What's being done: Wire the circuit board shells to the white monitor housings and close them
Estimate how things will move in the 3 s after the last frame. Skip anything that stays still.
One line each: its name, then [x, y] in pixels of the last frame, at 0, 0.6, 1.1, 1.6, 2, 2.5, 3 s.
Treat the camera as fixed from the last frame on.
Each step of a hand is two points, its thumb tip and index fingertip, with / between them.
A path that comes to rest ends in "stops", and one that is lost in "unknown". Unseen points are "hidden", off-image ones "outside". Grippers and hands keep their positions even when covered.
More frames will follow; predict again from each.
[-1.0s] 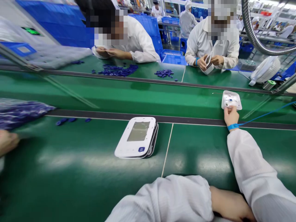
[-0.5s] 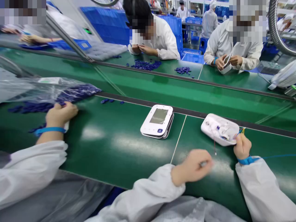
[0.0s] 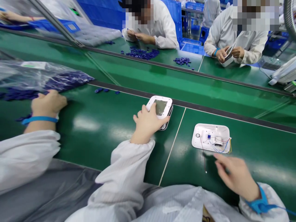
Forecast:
white display shell with circuit board: [158, 110] [189, 120] [184, 124] [177, 118] [176, 118] [189, 125] [191, 126]
left hand: [168, 117]/[154, 104] [181, 123]/[198, 114] [162, 108]/[194, 119] [185, 131]/[186, 119] [170, 119]/[186, 108] [194, 139]/[201, 129] [198, 145]/[203, 136]
right hand: [223, 166]/[213, 158] [203, 127]/[200, 131] [203, 125]/[200, 128] [190, 141]/[187, 145] [195, 135]/[191, 136] [193, 136]/[193, 140] [195, 137]/[193, 141]

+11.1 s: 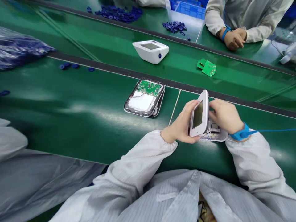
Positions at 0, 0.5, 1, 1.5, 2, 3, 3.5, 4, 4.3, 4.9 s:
white display shell with circuit board: [199, 115] [199, 111] [201, 111] [203, 111] [203, 111] [205, 112] [206, 113] stops
left hand: [200, 142]/[198, 102] [195, 133]/[203, 102] [196, 131]/[205, 102] [201, 132]/[210, 102] [198, 131]/[206, 102] [200, 134]/[209, 103] [202, 135]/[211, 104] stops
right hand: [208, 109]/[208, 107] [204, 111]/[207, 114] [204, 113]/[205, 115] [205, 112]/[205, 116] [204, 112]/[206, 114] [204, 123]/[204, 127] [206, 123]/[204, 127] [206, 121]/[203, 124] [209, 120]/[207, 123] [206, 121]/[207, 123]

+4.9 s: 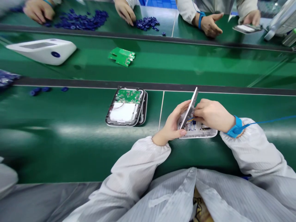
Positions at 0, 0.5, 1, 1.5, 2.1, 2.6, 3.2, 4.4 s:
white monitor housing: [198, 127] [198, 127] [201, 128] [202, 126] [193, 123] [193, 123] [202, 126] [213, 133]
white display shell with circuit board: [189, 110] [200, 117] [201, 124] [202, 122] [193, 120] [194, 120] [202, 123] [213, 131]
left hand: [186, 135]/[191, 101] [200, 140]/[196, 106] [198, 142]/[202, 114] [203, 141]/[201, 110] [188, 112]/[177, 94] [191, 100]/[186, 90] [202, 105]/[196, 93] [213, 153]/[212, 118]
right hand: [194, 117]/[196, 119] [197, 114]/[195, 111] [206, 93]/[204, 97] [205, 85]/[201, 93] [203, 124]/[201, 104] [202, 122]/[201, 103] [210, 106]/[212, 110] [201, 133]/[199, 111]

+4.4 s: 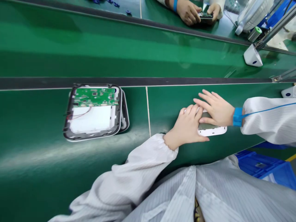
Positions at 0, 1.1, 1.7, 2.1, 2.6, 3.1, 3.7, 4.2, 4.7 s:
white monitor housing: [208, 123] [208, 123] [208, 123] [205, 120] [192, 112] [191, 110] [188, 110] [192, 98] [192, 100]
white display shell with circuit board: [208, 121] [208, 121] [208, 121] [205, 118] [188, 116] [188, 115] [182, 117] [193, 94] [192, 90]
left hand: [210, 141]/[204, 109] [210, 140]/[204, 105] [210, 140]/[205, 104] [208, 134]/[203, 105] [150, 105]/[178, 100] [147, 104]/[174, 103] [144, 90]/[169, 97] [167, 94]/[170, 91] [169, 96]/[169, 86]
right hand: [197, 125]/[191, 104] [192, 92]/[195, 84] [209, 83]/[206, 84] [213, 117]/[210, 100] [202, 137]/[212, 104] [201, 136]/[211, 104] [193, 149]/[203, 103] [206, 103]/[200, 92] [209, 91]/[198, 96]

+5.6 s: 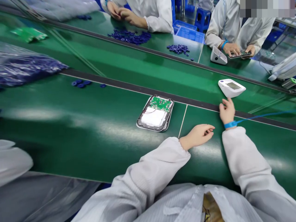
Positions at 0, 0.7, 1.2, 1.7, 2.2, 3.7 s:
left hand: [213, 134]/[216, 130] [212, 136]/[213, 136] stops
right hand: [221, 103]/[221, 100] [203, 117]/[202, 120] stops

